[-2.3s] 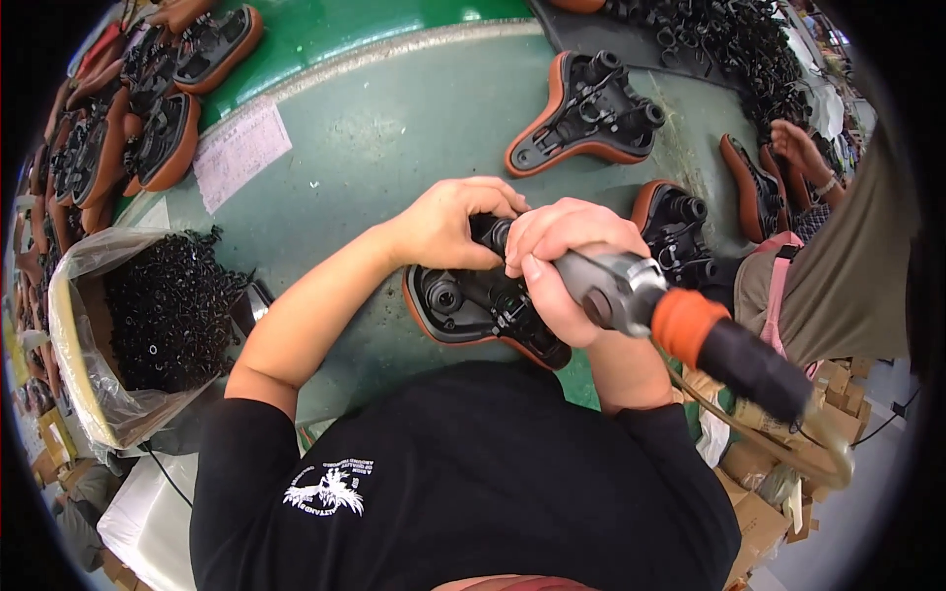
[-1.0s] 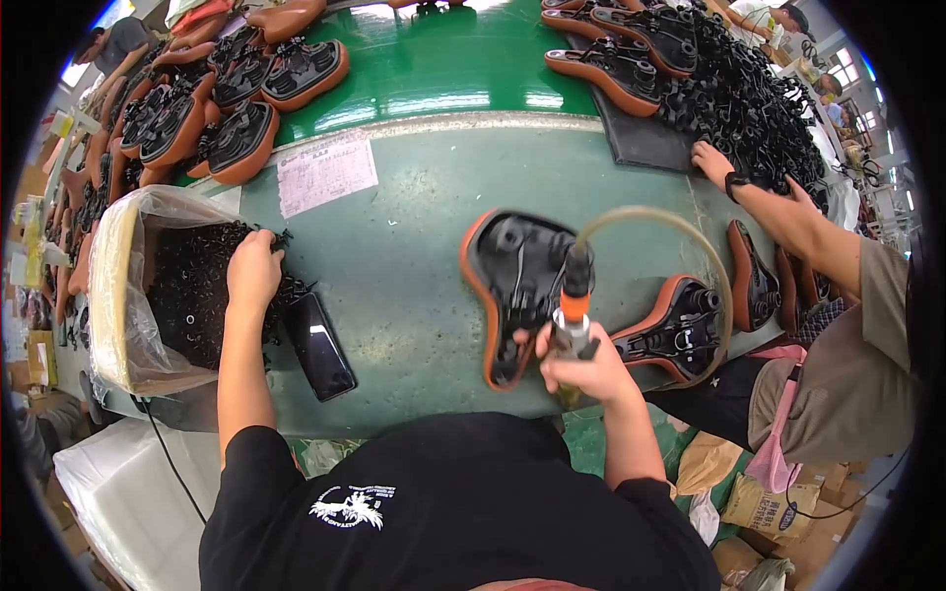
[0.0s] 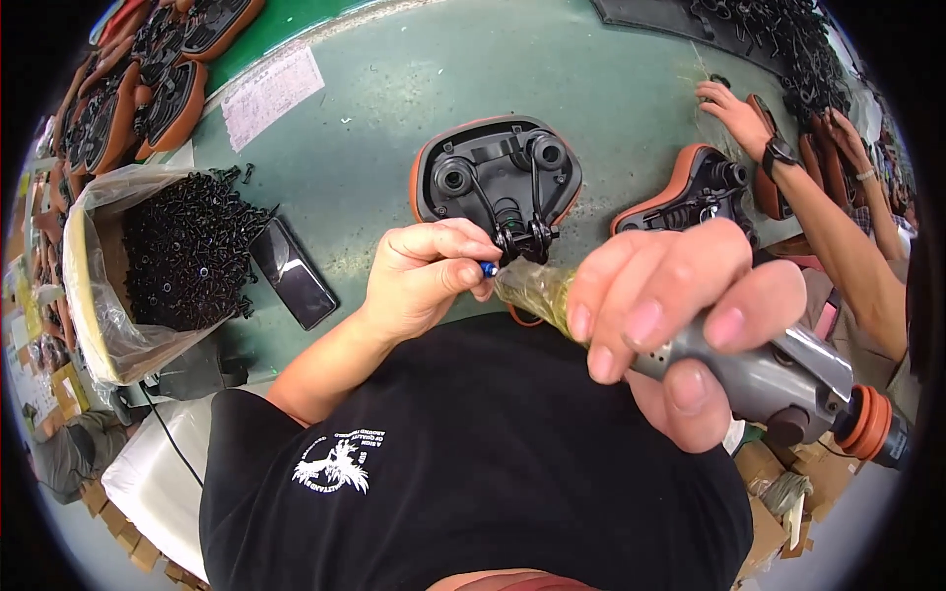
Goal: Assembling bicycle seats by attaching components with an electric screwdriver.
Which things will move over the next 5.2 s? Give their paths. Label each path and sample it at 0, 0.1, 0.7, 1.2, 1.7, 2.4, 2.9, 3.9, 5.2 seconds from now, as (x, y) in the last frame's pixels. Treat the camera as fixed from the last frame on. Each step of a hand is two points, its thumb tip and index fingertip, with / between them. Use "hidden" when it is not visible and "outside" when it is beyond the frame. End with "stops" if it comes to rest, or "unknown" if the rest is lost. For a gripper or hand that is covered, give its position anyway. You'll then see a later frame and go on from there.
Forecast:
grey and orange power screwdriver: (724, 369) (726, 366) (713, 345) (665, 289) (518, 254) (664, 267) (760, 370) (751, 297) (766, 307)
brown and black bicycle seat: (500, 195) (500, 195) (502, 199) (500, 201) (507, 201) (518, 210) (518, 210) (508, 216) (376, 129)
left hand: (463, 270)/(483, 254) (465, 263)/(486, 243) (464, 194)/(443, 149) (478, 181)/(452, 156) (491, 182)/(462, 153) (256, 165)/(239, 158) (479, 229)/(503, 221) (514, 192)/(555, 145) (351, 94)/(346, 62)
right hand: (669, 393)/(732, 331) (656, 388)/(721, 328) (656, 333)/(707, 296) (585, 266)/(618, 214) (441, 225)/(431, 207) (608, 284)/(657, 217) (733, 418)/(798, 378) (668, 253)/(714, 214) (705, 284)/(743, 227)

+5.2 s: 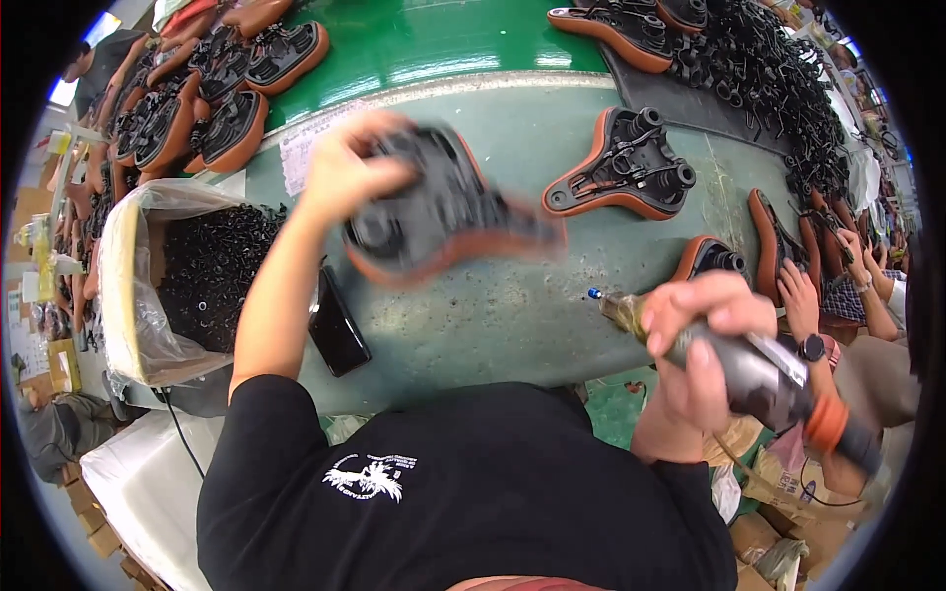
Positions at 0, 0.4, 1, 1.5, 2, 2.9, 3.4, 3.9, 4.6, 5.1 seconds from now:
grey and orange power screwdriver: (739, 372) (676, 233) (606, 327) (700, 397) (681, 412) (673, 387) (669, 401) (595, 332) (543, 309) (687, 380)
brown and black bicycle seat: (432, 207) (379, 19) (379, 19) hidden hidden hidden hidden hidden hidden hidden
brown and black bicycle seat: (625, 167) (625, 167) (524, 278) (523, 282) (523, 282) (521, 280) (520, 282) (521, 280) (525, 294) (528, 284)
small black screw: hidden hidden hidden (468, 290) (504, 343) hidden hidden hidden hidden hidden
left hand: (409, 168)/(406, 136) (314, 188)/(300, 171) (271, 232)/(268, 229) (451, 295)/(468, 276) (494, 349)/(521, 340) (479, 265)/(471, 231) (498, 287)/(460, 217) (498, 263)/(487, 242) (505, 287)/(488, 254) (297, 220)/(291, 218)
right hand: (693, 358)/(723, 315) (632, 224)/(641, 211) (579, 362)/(575, 339) (687, 422)/(723, 375) (645, 482)/(695, 389) (643, 389)/(672, 348) (640, 395)/(676, 361) (530, 316)/(542, 268) (472, 305)/(463, 272) (634, 375)/(671, 335)

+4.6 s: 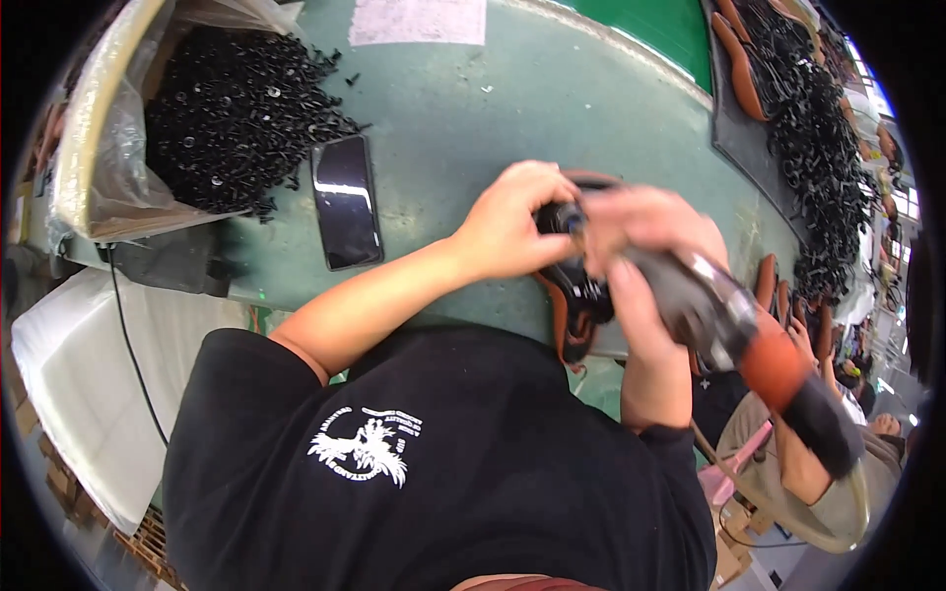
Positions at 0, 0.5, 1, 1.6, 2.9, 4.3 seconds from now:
grey and orange power screwdriver: (695, 307) (764, 414) (768, 474) (761, 479) (737, 336) (648, 286)
brown and black bicycle seat: (579, 259) (585, 250) (585, 250) (585, 250) (580, 279) outside
brown and black bicycle seat: hidden hidden hidden hidden (771, 204) (618, 217)
left hand: (569, 244)/(567, 203) (356, 72)/(349, 67) (619, 331)/(635, 317) (632, 314)/(645, 311) (603, 251)/(621, 228) (346, 72)/(344, 64)
right hand: (608, 263)/(629, 229) (727, 394)/(765, 375) (741, 481)/(771, 464) (725, 479)/(763, 469) (689, 271)/(715, 270) (609, 303)/(615, 288)

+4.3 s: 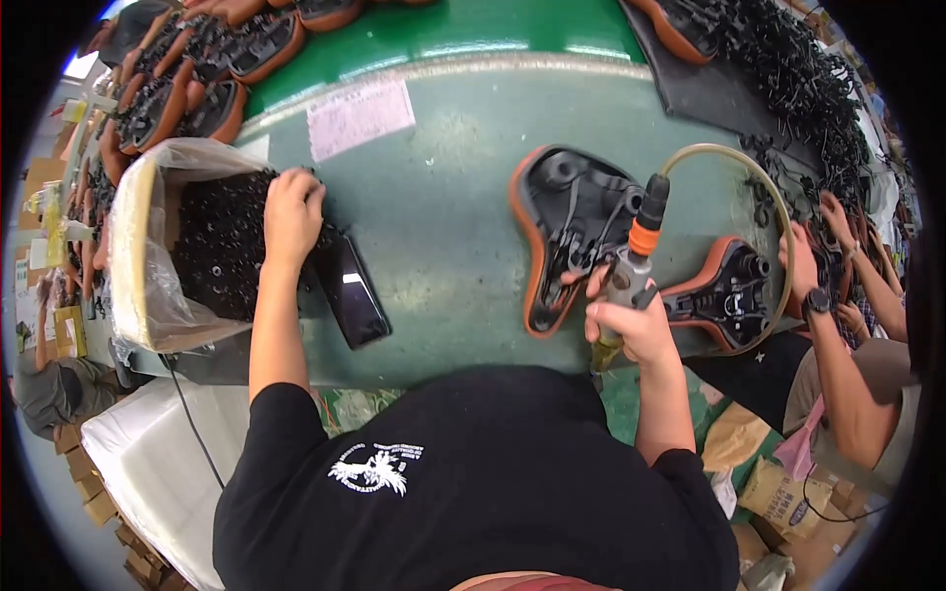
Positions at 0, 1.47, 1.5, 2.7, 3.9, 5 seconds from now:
grey and orange power screwdriver: (627, 281) (739, 406) (740, 396) (608, 296) (772, 431) (688, 325)
brown and black bicycle seat: (569, 229) (554, 262) (554, 262) (558, 276) (591, 267) (556, 290)
left hand: (317, 190)/(312, 184) (538, 248)/(518, 187) (537, 239)/(517, 186) (537, 269)/(528, 235) (580, 332)/(604, 311) (573, 254)/(592, 231)
right hand: (593, 311)/(595, 295) (699, 410)/(741, 368) (698, 397)/(741, 354) (540, 288)/(542, 242) (739, 451)/(776, 419) (617, 271)/(636, 254)

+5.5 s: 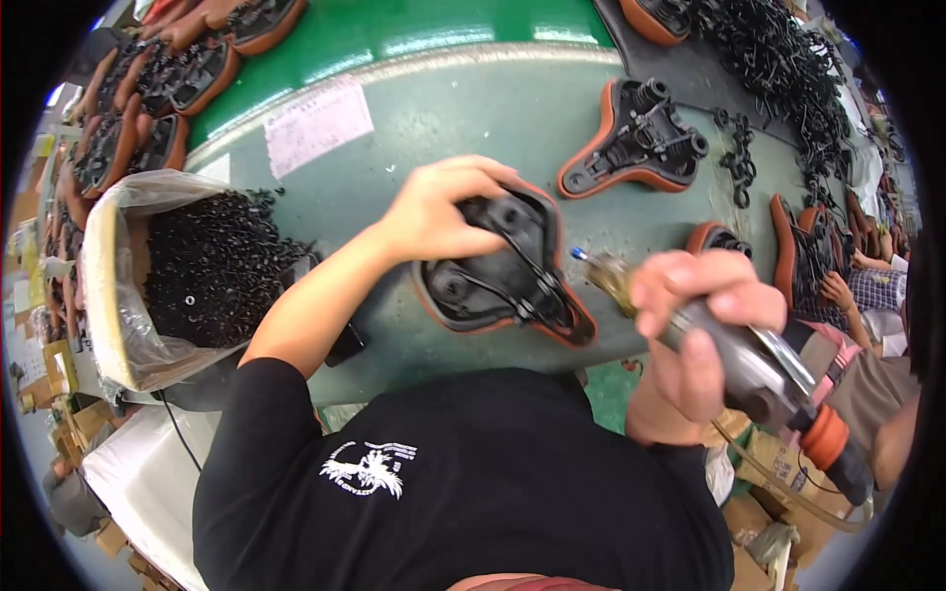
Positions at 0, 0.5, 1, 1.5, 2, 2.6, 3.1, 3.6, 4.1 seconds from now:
grey and orange power screwdriver: (739, 366) (682, 193) (597, 290) (732, 402) (709, 449) (712, 416) (707, 416) (693, 399) (584, 355)
brown and black bicycle seat: (495, 266) (324, 36) stops
brown and black bicycle seat: (637, 142) (637, 142) (539, 238) (547, 281) (547, 281) (542, 274) stops
small black screw: hidden hidden hidden (462, 254) (524, 329) hidden hidden hidden hidden
left hand: (492, 235)/(499, 199) (293, 171)/(283, 152) (300, 184)/(288, 198) (439, 248)/(466, 232) (506, 325)/(525, 309) (505, 258)/(502, 219) (501, 257)/(493, 221) (519, 248)/(497, 228) (530, 251)/(511, 227)
right hand: (690, 353)/(729, 303) (644, 183)/(649, 175) (563, 329)/(564, 312) (696, 411)/(737, 369) (656, 455)/(708, 431) (670, 395)/(721, 380) (666, 396)/(714, 380) (638, 364)/(683, 349) (510, 310)/(516, 296)

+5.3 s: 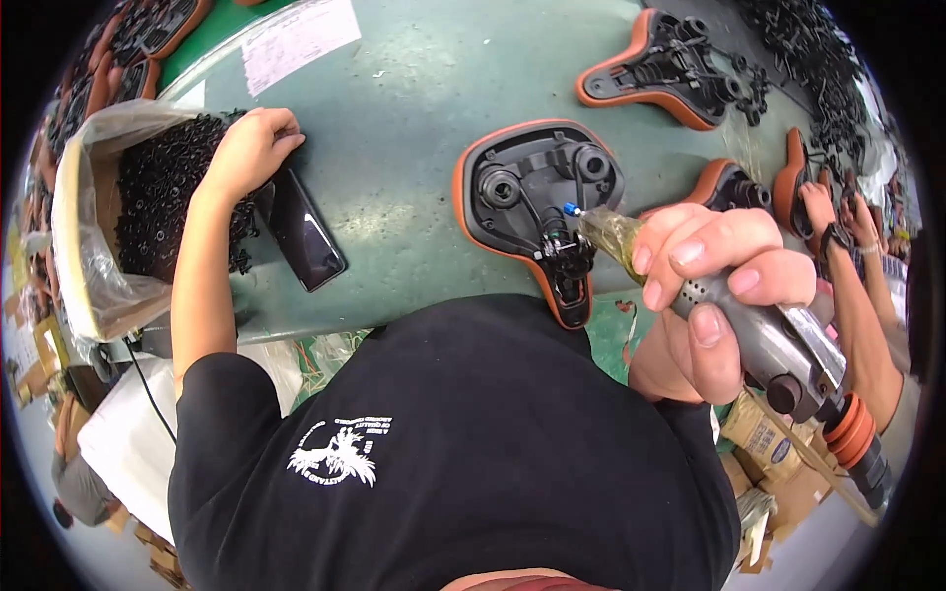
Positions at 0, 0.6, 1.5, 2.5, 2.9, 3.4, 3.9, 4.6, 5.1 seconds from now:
grey and orange power screwdriver: (754, 337) (789, 392) (773, 322) (794, 387) (721, 181) (600, 177) (766, 388) (761, 421) (772, 369)
brown and black bicycle seat: (540, 204) (540, 204) (532, 209) (427, 120) outside outside hidden hidden hidden
brown and black bicycle seat: (668, 71) (668, 71) (668, 71) (668, 71) (668, 71) (559, 118) (546, 180) (546, 180) (541, 186)
left hand: (293, 141)/(285, 134) (477, 181)/(492, 162) (555, 173)/(604, 137) (409, 76)/(411, 37) (285, 103)/(268, 92) (268, 137)/(260, 134) (485, 250)/(508, 235) (515, 231)/(532, 166) (509, 173)/(502, 112)
right hand: (692, 315)/(750, 286) (754, 399)/(807, 373) (707, 266)/(759, 239) (752, 357)/(802, 337) (672, 164)/(684, 148) (560, 215)/(560, 194) (740, 428)/(793, 354) (701, 443)/(757, 407) (721, 355)/(781, 325)

